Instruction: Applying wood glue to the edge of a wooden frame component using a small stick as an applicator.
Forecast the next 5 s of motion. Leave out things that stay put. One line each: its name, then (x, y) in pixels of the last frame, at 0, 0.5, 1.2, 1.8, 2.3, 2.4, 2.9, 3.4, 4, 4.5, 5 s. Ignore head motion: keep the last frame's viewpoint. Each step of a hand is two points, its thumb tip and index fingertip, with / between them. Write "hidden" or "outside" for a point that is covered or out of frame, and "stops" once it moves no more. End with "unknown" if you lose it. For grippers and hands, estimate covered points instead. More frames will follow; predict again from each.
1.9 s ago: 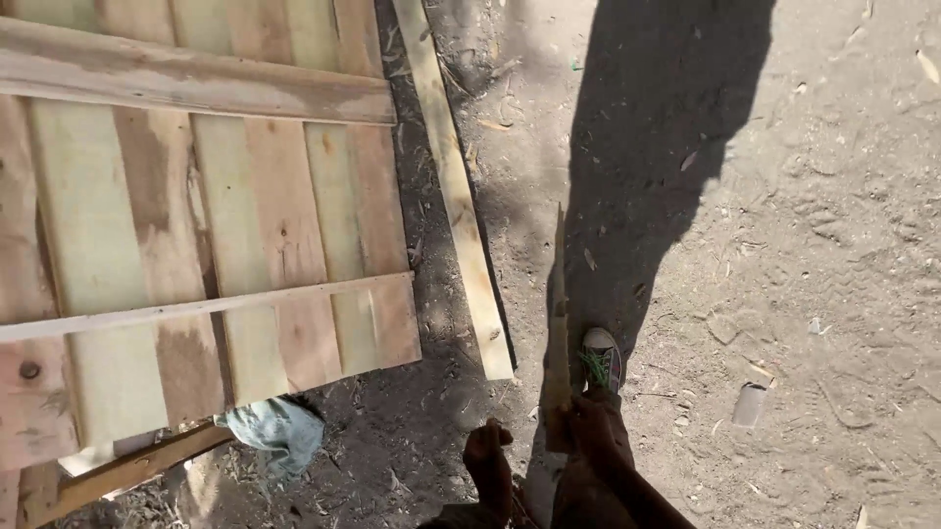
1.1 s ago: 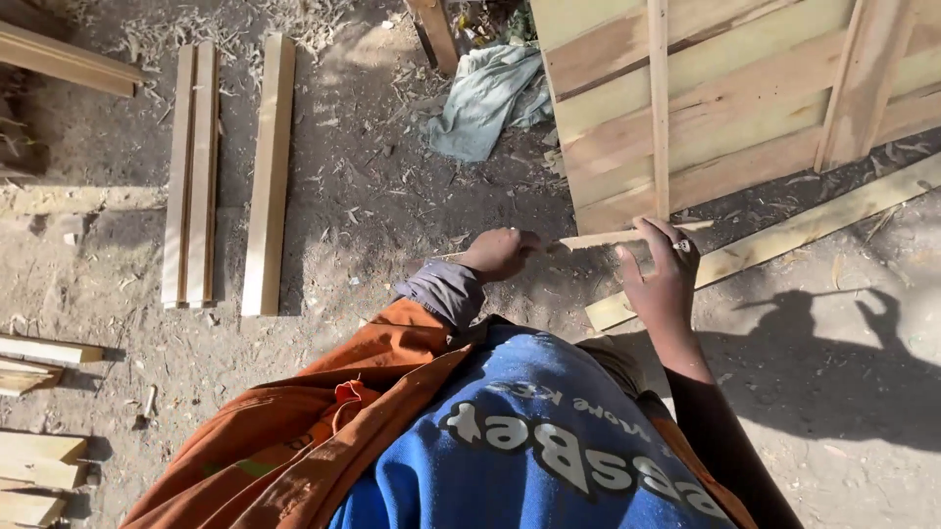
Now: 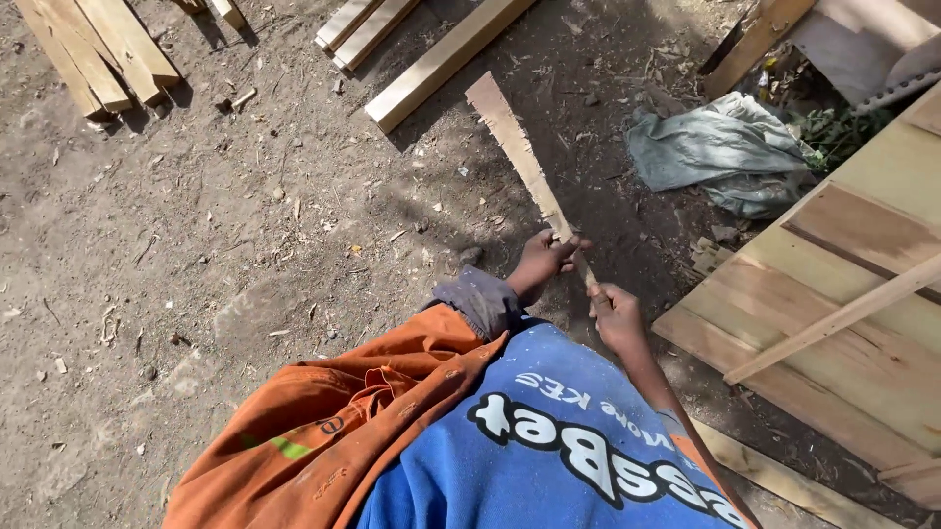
thin tapered wooden stick: (540, 191) (496, 109) outside outside outside outside outside outside outside outside outside
left hand: (580, 239)/(573, 237) (538, 157)/(523, 145) outside outside outside outside outside outside outside outside outside
right hand: (600, 287)/(589, 298) (551, 200)/(548, 227) outside outside outside outside outside outside outside outside outside

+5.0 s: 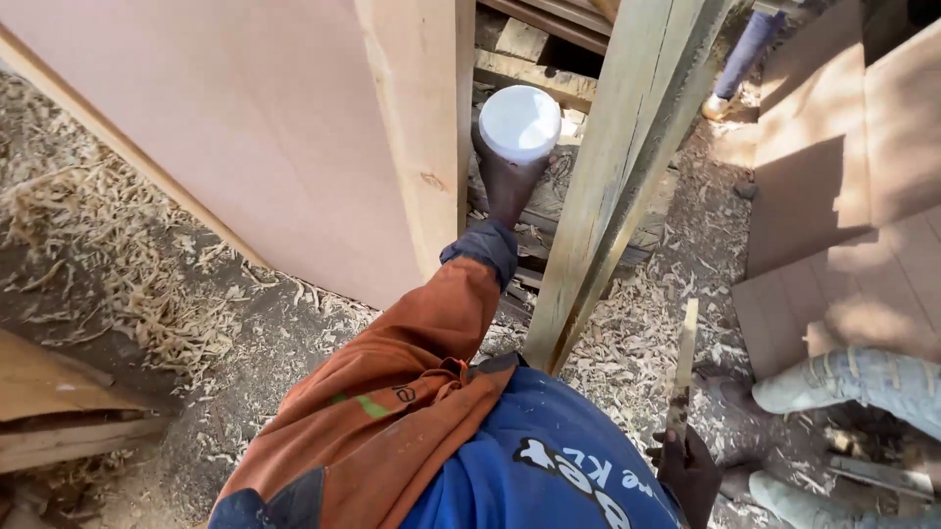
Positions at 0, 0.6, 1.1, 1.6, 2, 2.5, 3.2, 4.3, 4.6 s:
thin tapered wooden stick: (676, 419) (694, 366) (616, 320) (572, 345) (588, 388) (584, 507) (545, 475) (648, 207) (652, 207)
white plastic glue tub: (519, 128) (542, 202) (535, 276) (512, 283) (531, 299) (524, 324) (514, 315) (501, 275) (494, 271)
left hand: (556, 158)/(480, 116) (544, 219)/(481, 174) (517, 297)/(462, 234) (484, 296)/(436, 228) (502, 322)/(459, 245) (497, 394)/(464, 301) (479, 378)/(448, 282) (452, 307)/(445, 213) (449, 310)/(435, 218)
right hand: (672, 429)/(660, 434) (694, 360)/(710, 346) (612, 317)/(621, 310) (564, 336)/(566, 330) (582, 377)/(590, 370) (584, 487)/(587, 475) (525, 486)/(541, 460) (639, 197)/(629, 197) (648, 193)/(624, 198)

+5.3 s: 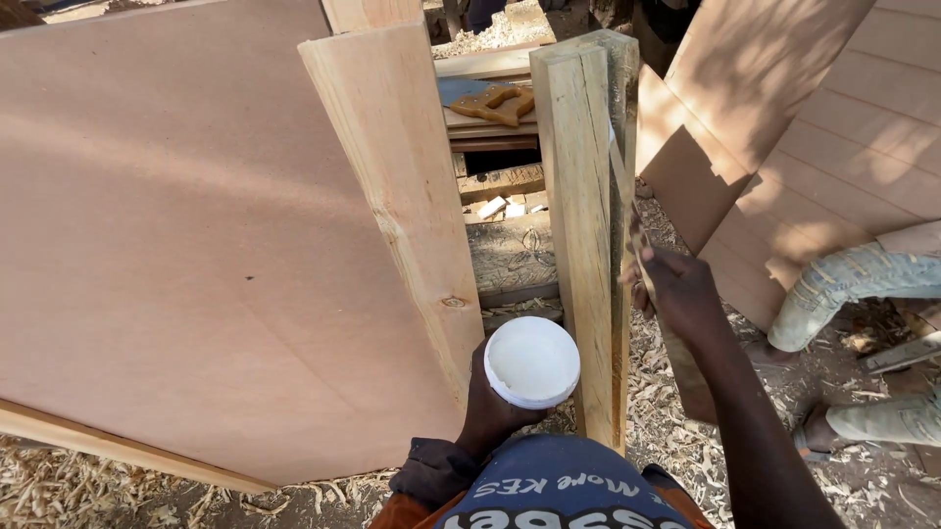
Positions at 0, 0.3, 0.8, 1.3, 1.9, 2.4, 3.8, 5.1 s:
thin tapered wooden stick: (651, 272) (663, 274) (675, 356) (728, 376) (685, 390) (747, 417) (663, 261) (674, 234)
white plastic glue tub: (531, 364) (524, 369) (520, 368) (528, 328) (547, 354) (523, 329) (527, 349) (509, 349)
left hand: (541, 417)/(505, 346) (541, 426)/(496, 353) (546, 408)/(485, 339) (551, 382)/(492, 305) (566, 400)/(519, 316) (549, 373)/(479, 305) (554, 390)/(488, 326) (535, 385)/(471, 327)
right hand: (650, 249)/(631, 261) (670, 258)/(643, 279) (671, 342)/(653, 367) (718, 401)/(714, 363) (650, 400)/(654, 363) (733, 432)/(729, 400) (669, 256)/(643, 270) (674, 189)/(650, 203)

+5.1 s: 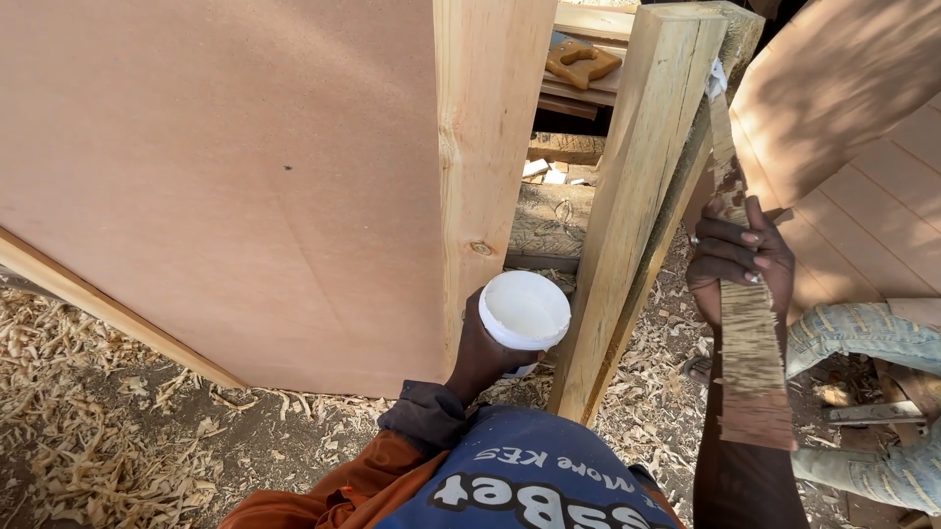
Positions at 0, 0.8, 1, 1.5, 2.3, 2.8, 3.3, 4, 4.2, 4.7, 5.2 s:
thin tapered wooden stick: (737, 242) (745, 249) (751, 234) (732, 253) (679, 338) (704, 407) (697, 408) (721, 449) (734, 447) (678, 410) (697, 364)
white plastic glue tub: (523, 314) (530, 318) (534, 323) (534, 323) (543, 329) (544, 329) (577, 344) (549, 307) (557, 309) (575, 316) (541, 328)
left hand: (541, 355)/(491, 284) (549, 362)/(499, 287) (549, 368)/(502, 292) (551, 366)/(502, 291) (552, 383)/(522, 315) (556, 378)/(516, 302) (578, 390)/(562, 299) (560, 358)/(515, 274) (568, 358)/(523, 273) (587, 364)/(548, 275) (556, 374)/(514, 292)
right hand: (752, 197)/(725, 205) (753, 200)/(726, 211) (760, 181)/(725, 191) (746, 211)/(714, 218) (683, 285)/(652, 287) (698, 397)/(682, 385) (673, 396)/(680, 388) (714, 439)/(710, 429) (720, 457)/(722, 438) (667, 407)/(669, 378) (694, 350)/(683, 331)

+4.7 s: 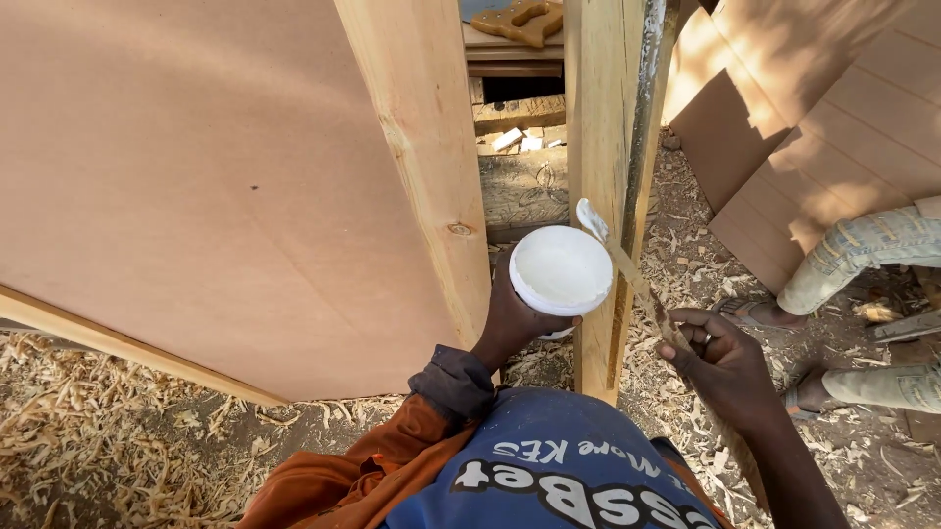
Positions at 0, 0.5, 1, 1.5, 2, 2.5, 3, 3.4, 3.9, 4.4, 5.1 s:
thin tapered wooden stick: (681, 350) (694, 300) (673, 322) (671, 302) (683, 297) (690, 351) (686, 365) (715, 372) (671, 385) (750, 417) (690, 298)
white plastic glue tub: (560, 275) (531, 293) (527, 296) (543, 297) (528, 293) (523, 290) (528, 286) (565, 300) (566, 302) (543, 267) (550, 280)
left hand: (579, 320)/(528, 240) (552, 335)/(500, 264) (537, 343)/(510, 283) (547, 347)/(520, 278) (543, 339)/(504, 276) (539, 332)/(494, 268) (541, 331)/(496, 251) (569, 345)/(543, 258) (571, 353)/(546, 261) (560, 314)/(508, 237) (564, 329)/(517, 247)
right hand: (668, 349)/(668, 320) (687, 287)/(676, 270) (663, 296)/(663, 284) (664, 282)/(664, 269) (676, 270)/(681, 254) (673, 312)/(675, 301) (674, 337)/(669, 324) (697, 369)/(696, 359) (652, 375)/(640, 360) (732, 411)/(722, 394) (677, 275)/(658, 292)

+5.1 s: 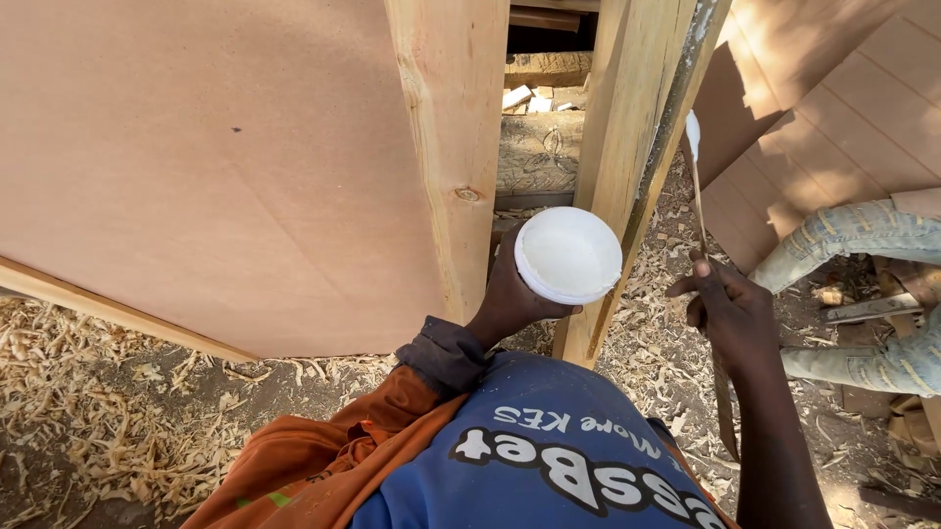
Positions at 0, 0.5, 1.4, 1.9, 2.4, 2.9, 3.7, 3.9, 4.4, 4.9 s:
thin tapered wooden stick: (709, 287) (691, 288) (718, 274) (655, 356) (677, 359) (652, 361) (732, 369) (723, 370) (721, 384) (729, 407)
white plastic glue tub: (566, 259) (529, 262) (532, 267) (529, 267) (562, 258) (566, 262) (597, 287) (613, 298) (582, 267) (592, 267)
left hand: (577, 311)/(533, 221) (542, 314)/(498, 240) (547, 315)/(498, 237) (541, 314)/(497, 239) (562, 317)/(535, 235) (569, 324)/(541, 244) (597, 331)/(580, 240) (606, 345)/(601, 254) (589, 320)/(551, 227) (600, 316)/(563, 224)
right hand: (699, 262)/(674, 277) (681, 240)/(661, 257) (710, 232)/(683, 242) (652, 307)/(634, 323) (672, 321)/(651, 349) (652, 320)/(628, 336) (695, 367)/(707, 334) (666, 358)/(680, 334) (686, 385)/(706, 384) (705, 409)/(713, 394)

